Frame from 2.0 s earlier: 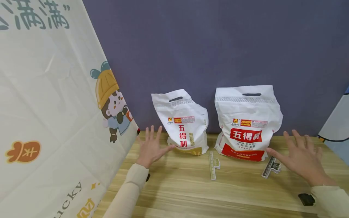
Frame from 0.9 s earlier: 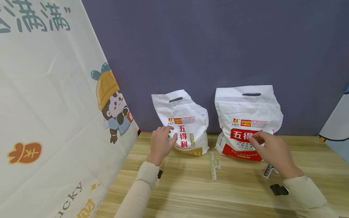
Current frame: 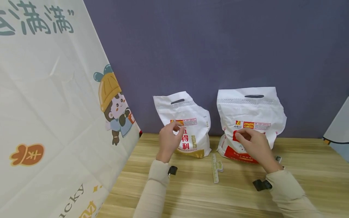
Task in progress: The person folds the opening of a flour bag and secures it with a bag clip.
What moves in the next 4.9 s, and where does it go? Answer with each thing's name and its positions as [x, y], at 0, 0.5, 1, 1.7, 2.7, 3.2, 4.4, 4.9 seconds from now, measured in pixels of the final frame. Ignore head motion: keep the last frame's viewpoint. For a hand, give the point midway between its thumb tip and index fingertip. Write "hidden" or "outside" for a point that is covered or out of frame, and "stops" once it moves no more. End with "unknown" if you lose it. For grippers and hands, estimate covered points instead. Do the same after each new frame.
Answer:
left hand: [185, 127] [186, 120] [186, 115] [186, 105] [183, 94] stops
right hand: [239, 135] [233, 131] [225, 128] [221, 125] [215, 122] [212, 121] stops

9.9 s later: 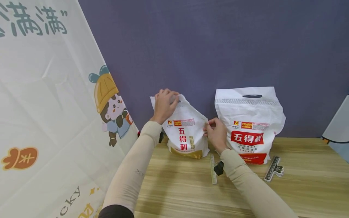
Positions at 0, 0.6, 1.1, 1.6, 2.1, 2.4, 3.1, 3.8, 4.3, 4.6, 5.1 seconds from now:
left hand: [180, 95] [183, 101] [188, 97] [190, 100] [191, 103] [192, 106] [186, 109] [187, 111] [187, 110] [186, 110] [183, 110]
right hand: [209, 125] [207, 124] [204, 120] [207, 116] [205, 118] [204, 118] [197, 118] [195, 119] [198, 121] [199, 121] [201, 124]

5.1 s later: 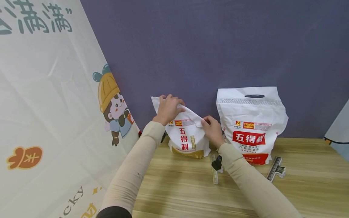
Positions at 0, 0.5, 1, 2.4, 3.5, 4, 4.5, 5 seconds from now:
right hand: [204, 121] [207, 123] [209, 124] [212, 127] [214, 129] [214, 136] [217, 157] [222, 166]

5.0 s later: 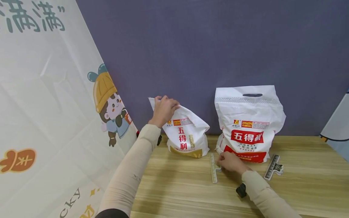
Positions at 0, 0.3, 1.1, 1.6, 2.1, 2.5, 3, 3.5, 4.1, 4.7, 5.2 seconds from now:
pale translucent bag clip: [214, 168] [214, 168] [216, 170] [215, 161] [216, 154] [217, 146] [217, 143] [217, 136] [214, 128] [210, 122] [206, 117]
right hand: [220, 166] [220, 167] [220, 167] [219, 159] [220, 151] [221, 145] [221, 139] [222, 133] [220, 125] [217, 118] [213, 112]

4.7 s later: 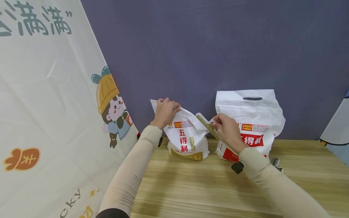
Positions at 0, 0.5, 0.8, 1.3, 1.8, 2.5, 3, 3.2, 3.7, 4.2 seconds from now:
pale translucent bag clip: [209, 126] [205, 120] [203, 118] [201, 116] [199, 115] [196, 116] [195, 117] stops
right hand: [216, 122] [212, 116] [209, 114] [207, 112] [205, 111] [201, 112] [200, 113] stops

